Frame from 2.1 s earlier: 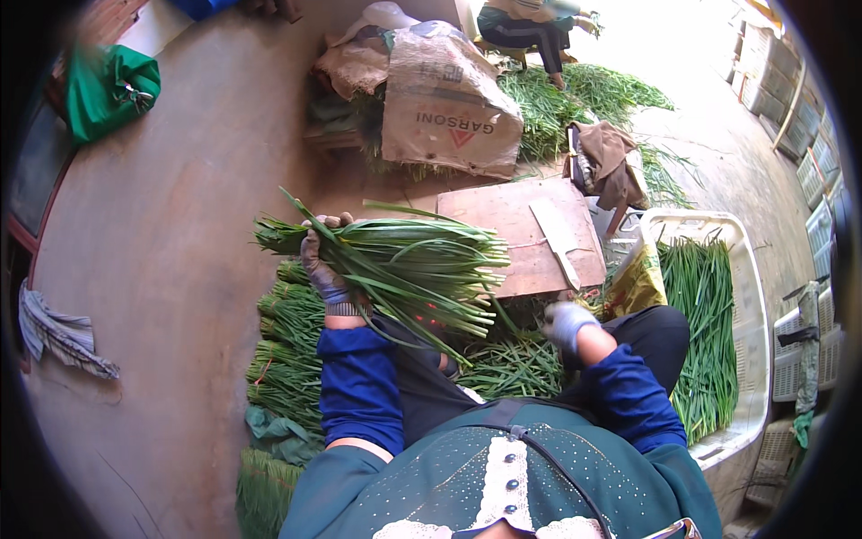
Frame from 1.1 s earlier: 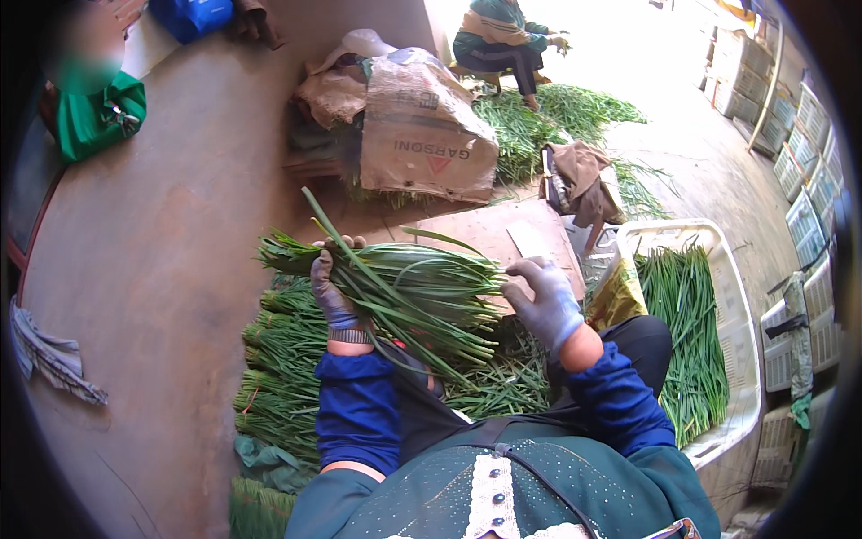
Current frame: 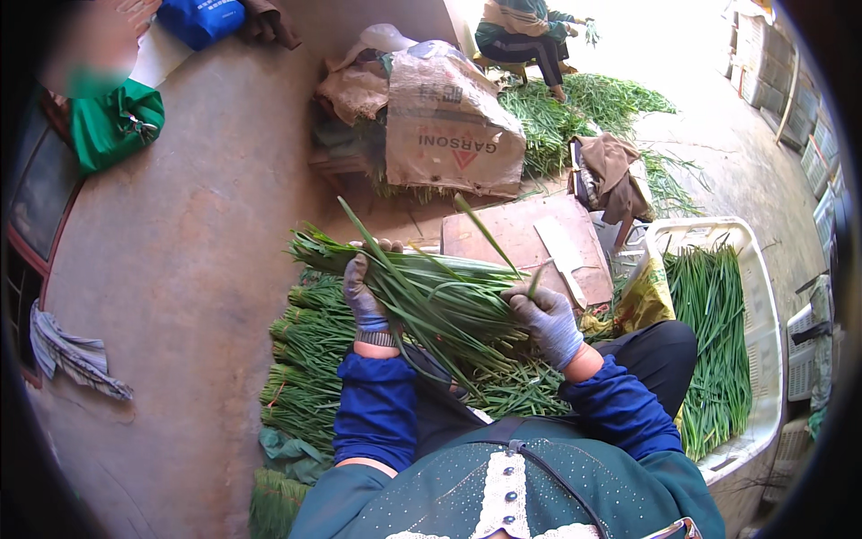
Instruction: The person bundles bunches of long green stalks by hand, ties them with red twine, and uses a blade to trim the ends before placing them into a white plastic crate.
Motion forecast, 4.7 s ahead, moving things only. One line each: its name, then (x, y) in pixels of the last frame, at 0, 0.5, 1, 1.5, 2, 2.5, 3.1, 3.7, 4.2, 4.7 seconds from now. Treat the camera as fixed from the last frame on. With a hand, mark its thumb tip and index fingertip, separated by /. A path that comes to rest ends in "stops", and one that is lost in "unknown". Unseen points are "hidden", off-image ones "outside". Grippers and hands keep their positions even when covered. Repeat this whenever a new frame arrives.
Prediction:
left hand: (360, 254)/(369, 243) (354, 254)/(368, 242) (354, 253)/(356, 243) (345, 253)/(352, 243) (325, 258)/(332, 246) (338, 255)/(345, 245) (331, 253)/(344, 248) (329, 256)/(339, 246) (332, 252)/(341, 244) (321, 256)/(332, 246)
right hand: (513, 303)/(507, 296) (519, 320)/(507, 299) (518, 323)/(510, 306) (529, 307)/(532, 301) (538, 308)/(540, 300) (516, 315)/(522, 307) (546, 319)/(548, 315) (480, 375)/(471, 365) (467, 342)/(460, 315) (521, 335)/(520, 329)

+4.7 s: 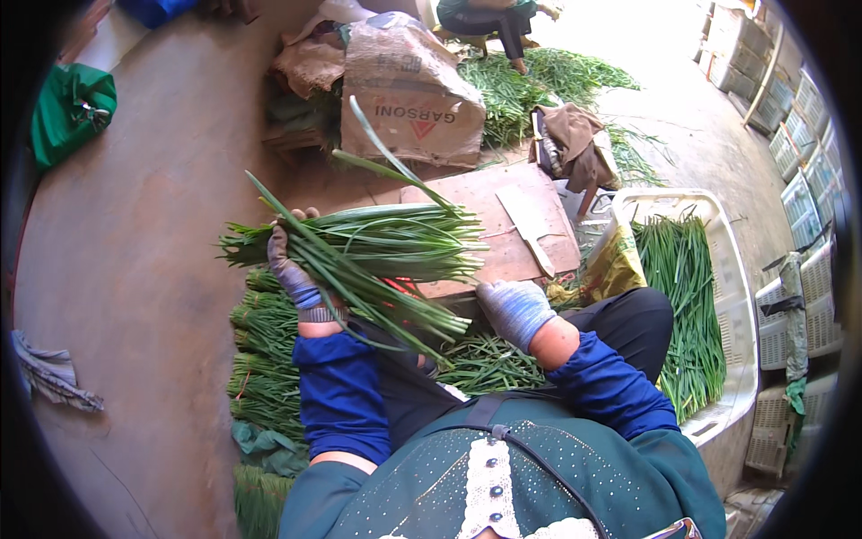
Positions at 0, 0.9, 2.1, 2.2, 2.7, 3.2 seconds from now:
bunch of long green stalks: (357, 249) (349, 258) (528, 214) (529, 215) (451, 242) (412, 246)
left hand: (275, 229)/(286, 218) (268, 237)/(280, 228) (523, 242)/(472, 181) (500, 262)/(450, 202) (460, 238)/(476, 206) (357, 211)/(359, 201)
right hand: (491, 304)/(490, 298) (507, 313)/(505, 310) (507, 249)/(503, 222) (512, 252)/(503, 223) (471, 284)/(445, 270) (599, 227)/(589, 226)

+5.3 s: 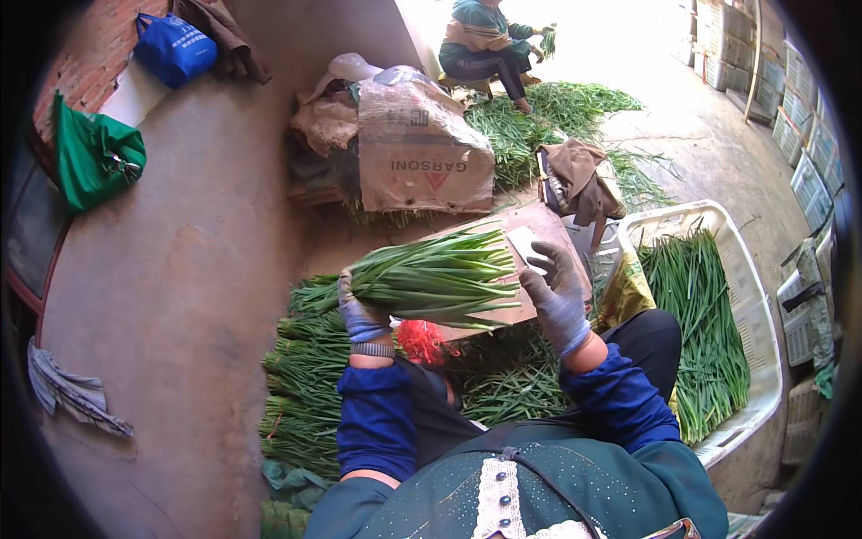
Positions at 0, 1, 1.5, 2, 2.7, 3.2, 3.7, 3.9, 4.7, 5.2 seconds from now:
bunch of long green stalks: (408, 280) (389, 283) (390, 282) (392, 278) (374, 282) (369, 294) (366, 300) (368, 301) (368, 295) (388, 276)
left hand: (342, 275)/(359, 264) (322, 282)/(345, 267) (319, 284)/(342, 267) (324, 281)/(344, 264) (336, 279)/(356, 260) (338, 276)/(360, 259) (342, 285)/(364, 270) (341, 286)/(363, 271) (346, 287)/(368, 274) (328, 284)/(346, 272)
right hand: (525, 276)/(538, 243) (471, 293)/(474, 280) (489, 318)/(497, 284) (477, 292)/(473, 290) (493, 304)/(490, 293) (453, 304)/(454, 254) (403, 423)/(362, 400) (405, 426)/(366, 405) (461, 333)/(442, 286) (482, 306)/(481, 306)

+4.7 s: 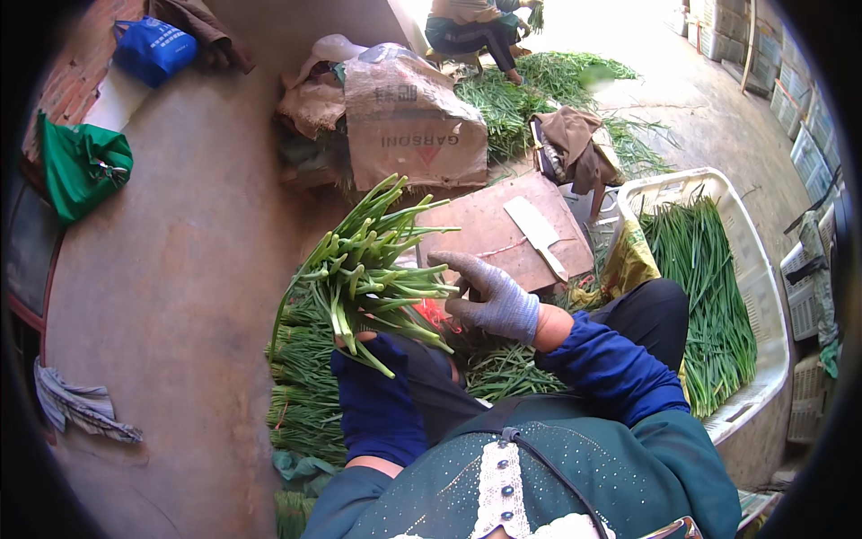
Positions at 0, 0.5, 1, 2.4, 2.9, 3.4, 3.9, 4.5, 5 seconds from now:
bunch of long green stalks: (361, 274) (381, 252) (396, 239) (390, 262) (390, 269) (373, 269) (362, 246) (362, 241) (358, 234)
left hand: (338, 266)/(359, 251) (321, 266)/(337, 252) (333, 254)/(344, 243) (316, 252)/(326, 244) (317, 253)/(328, 245) (316, 260)/(343, 239) (333, 257)/(346, 236) (320, 250)/(330, 230) (332, 243)/(343, 227)
right hand: (458, 308)/(435, 259) (479, 278)/(478, 278) (542, 298)/(543, 292) (544, 255)/(534, 256) (554, 254)/(544, 256) (538, 257)/(529, 258) (554, 290)/(541, 242) outside (464, 333)/(471, 318)

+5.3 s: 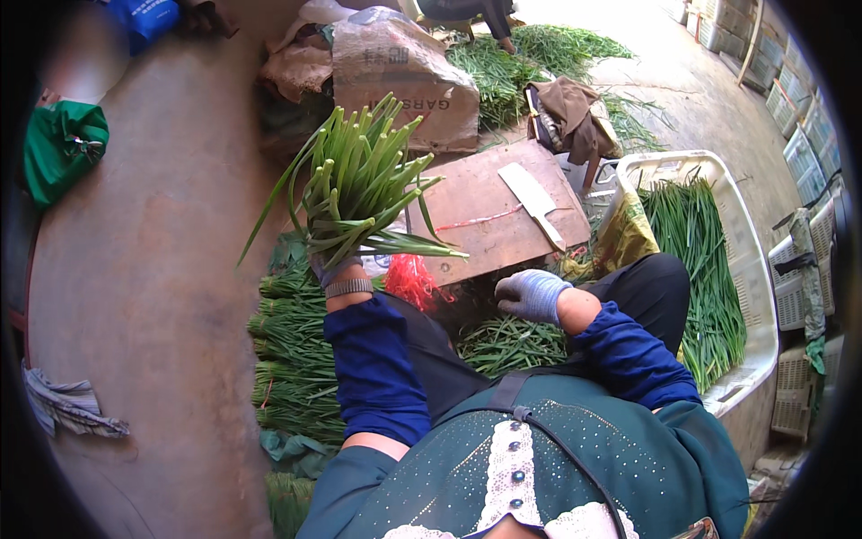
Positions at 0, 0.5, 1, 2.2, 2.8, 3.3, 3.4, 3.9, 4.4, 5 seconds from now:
bunch of long green stalks: (353, 195) (380, 187) (419, 179) (543, 174) (482, 230) (513, 246) (520, 257) (539, 276) (530, 266) (546, 279)
left hand: (329, 214)/(337, 200) (345, 211)/(351, 200) (365, 200)/(385, 180) (436, 226)/(445, 194) (476, 239)/(501, 221) (524, 265)/(527, 232) (531, 271)/(528, 237) (548, 294)/(546, 259) (531, 277)/(509, 231) (553, 305)/(544, 245)
right hand: (502, 302)/(502, 296) (506, 302)/(506, 275) (445, 270)/(453, 226) (551, 218)/(527, 198) (546, 269)/(538, 250) (512, 181)/(517, 159) (518, 182)/(511, 166) (542, 207)/(524, 191) (543, 200)/(537, 191) (543, 221)/(544, 196)

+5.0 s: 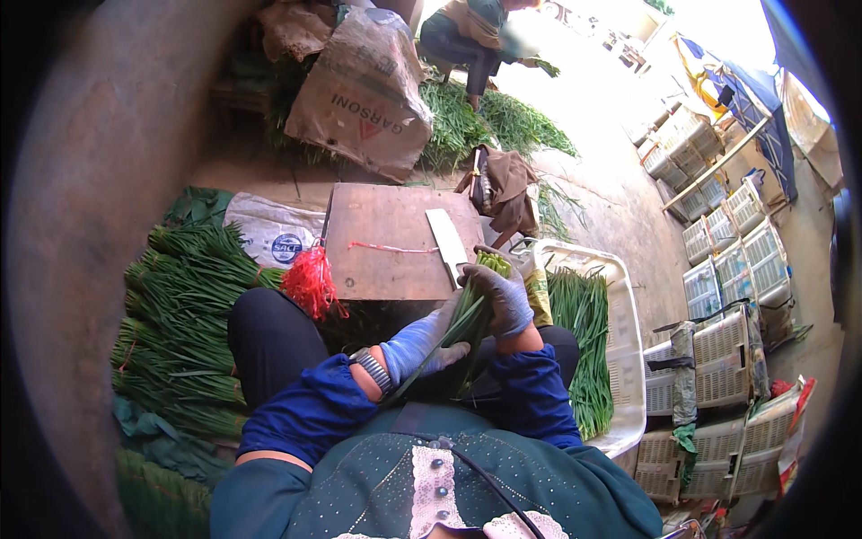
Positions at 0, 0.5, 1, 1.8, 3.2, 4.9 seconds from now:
bunch of long green stalks: (461, 321) (509, 284) (448, 271) (425, 237) (413, 221) (373, 243)
left hand: (461, 345)/(466, 290) (399, 267)/(405, 265) (437, 293)/(460, 303) (436, 264)/(444, 259) (421, 259)/(450, 244) (377, 248)/(391, 224)
right hand: (476, 269)/(479, 248) (543, 249)/(561, 230) (420, 372)/(409, 366) (431, 300)/(430, 285) (441, 312)/(428, 305) (461, 256)/(455, 244)

